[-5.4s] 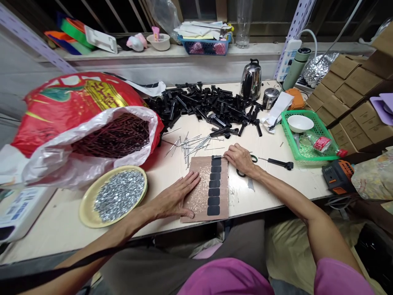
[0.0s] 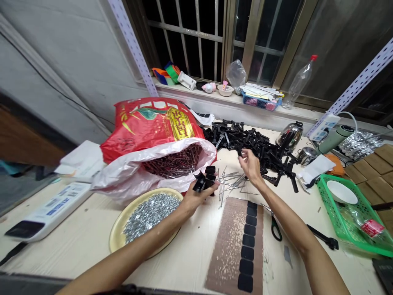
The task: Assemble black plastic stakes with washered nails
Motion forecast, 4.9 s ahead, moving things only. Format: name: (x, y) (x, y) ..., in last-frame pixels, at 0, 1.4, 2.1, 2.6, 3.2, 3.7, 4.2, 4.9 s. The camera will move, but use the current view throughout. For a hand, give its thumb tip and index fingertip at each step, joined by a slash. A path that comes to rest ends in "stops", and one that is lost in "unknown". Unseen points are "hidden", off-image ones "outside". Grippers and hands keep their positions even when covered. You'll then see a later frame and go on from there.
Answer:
bunch of black plastic stakes: (205, 179) (174, 211) (184, 211) (170, 206) (186, 205) (185, 199) (182, 196) (195, 204)
left hand: (221, 184)/(218, 178) (191, 217)/(183, 212) (198, 220)/(189, 217) (198, 210)/(196, 205) (202, 213)/(198, 205) (205, 209)/(203, 202) (198, 203)/(195, 199) (212, 215)/(206, 205)
right hand: (238, 159)/(238, 152) (225, 183)/(223, 185) (215, 192)/(215, 207) (214, 189)/(217, 186) (226, 175)/(224, 175) (208, 186)/(206, 173) (219, 186)/(218, 184) (202, 193)/(204, 189)

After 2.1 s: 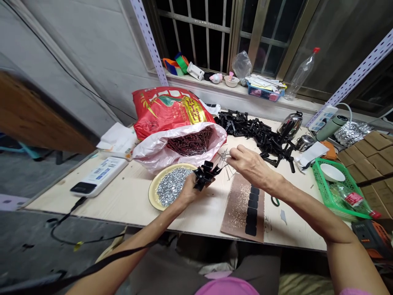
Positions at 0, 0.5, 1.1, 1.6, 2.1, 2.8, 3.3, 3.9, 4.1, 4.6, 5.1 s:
bunch of black plastic stakes: (206, 175) (196, 170) (207, 171) (207, 166) (203, 165) (214, 169) (205, 164) (206, 165) (206, 165) (213, 173) (217, 174)
left hand: (216, 181)/(210, 180) (217, 174)/(214, 172) (219, 177)/(215, 173) (223, 173)/(220, 170) (216, 170)/(212, 169) (228, 176)/(222, 172) (222, 169)/(219, 164) unknown
right hand: (231, 159)/(230, 170) (227, 163)/(228, 161) (237, 150)/(235, 151) (225, 155)/(222, 147) (228, 164)/(227, 163) (223, 157)/(224, 155) (224, 156)/(223, 158) (233, 148)/(228, 139) (226, 164)/(227, 166) (239, 149)/(242, 139) (218, 159)/(218, 157)

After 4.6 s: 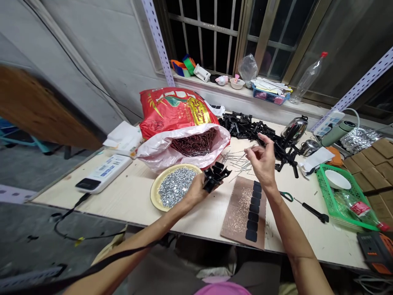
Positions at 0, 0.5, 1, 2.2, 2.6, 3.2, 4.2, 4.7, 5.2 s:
bunch of black plastic stakes: (215, 176) (220, 177) (215, 169) (217, 174) (226, 167) (227, 159) (201, 151) (201, 161) (200, 173)
small bunch of black plastic stakes: hidden hidden hidden hidden hidden hidden (238, 158) (226, 170) (226, 170)
left hand: (224, 184)/(218, 183) (229, 184)/(217, 187) (227, 179)/(221, 179) (229, 181)/(224, 176) (233, 170)/(226, 162) (231, 156)/(225, 163) (219, 150)/(217, 147) unknown
right hand: (243, 152)/(245, 142) (221, 163)/(221, 161) (238, 162)/(237, 166) (217, 161)/(217, 140) (222, 165)/(220, 167) (225, 157)/(225, 156) (226, 156)/(228, 157) (215, 170)/(217, 172) (229, 182)/(220, 175)

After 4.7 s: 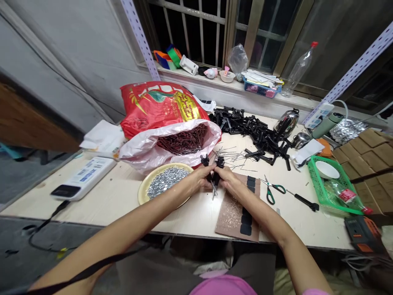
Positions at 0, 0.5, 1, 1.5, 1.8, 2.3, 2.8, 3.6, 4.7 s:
bunch of black plastic stakes: (190, 156) (191, 164) (193, 172) stops
right hand: (207, 167)/(210, 169) (221, 179)/(212, 172) (218, 176)/(200, 173) (219, 180)/(213, 178) (196, 180)/(189, 181) (179, 181)/(168, 178) (181, 180)/(175, 178) (183, 177)/(185, 178) (187, 179)/(192, 181)

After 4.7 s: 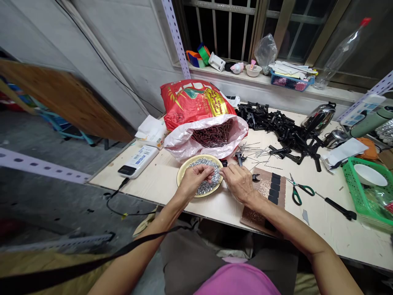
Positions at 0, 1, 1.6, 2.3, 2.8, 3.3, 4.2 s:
left hand: (216, 168)/(212, 172) (215, 171)/(210, 180) (220, 172)/(212, 181) (220, 173)/(212, 183) stops
right hand: (219, 170)/(223, 173) (220, 174)/(224, 176) (222, 173)/(224, 177) (225, 175)/(225, 179) stops

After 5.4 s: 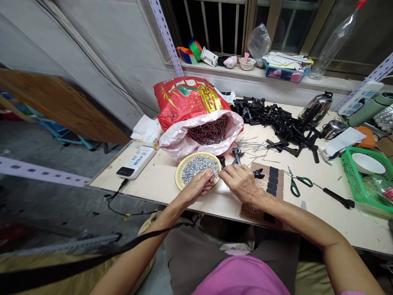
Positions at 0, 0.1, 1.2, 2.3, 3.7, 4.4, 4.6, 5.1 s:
black plastic stake with washered nail: hidden hidden hidden hidden (282, 174) (272, 214) (278, 181) (289, 278)
left hand: (217, 170)/(209, 180) (217, 170)/(209, 180) (217, 171)/(210, 182) (219, 171)/(216, 182) (255, 231)/(266, 217) (251, 214)/(257, 198) (252, 214)/(256, 198) (244, 213)/(250, 197)
right hand: (221, 173)/(223, 176) (221, 173)/(223, 176) (220, 176)/(223, 178) (223, 177)/(221, 176) (283, 172)/(282, 176) (283, 193)/(277, 199) (282, 180)/(280, 183) (263, 261)/(266, 264)

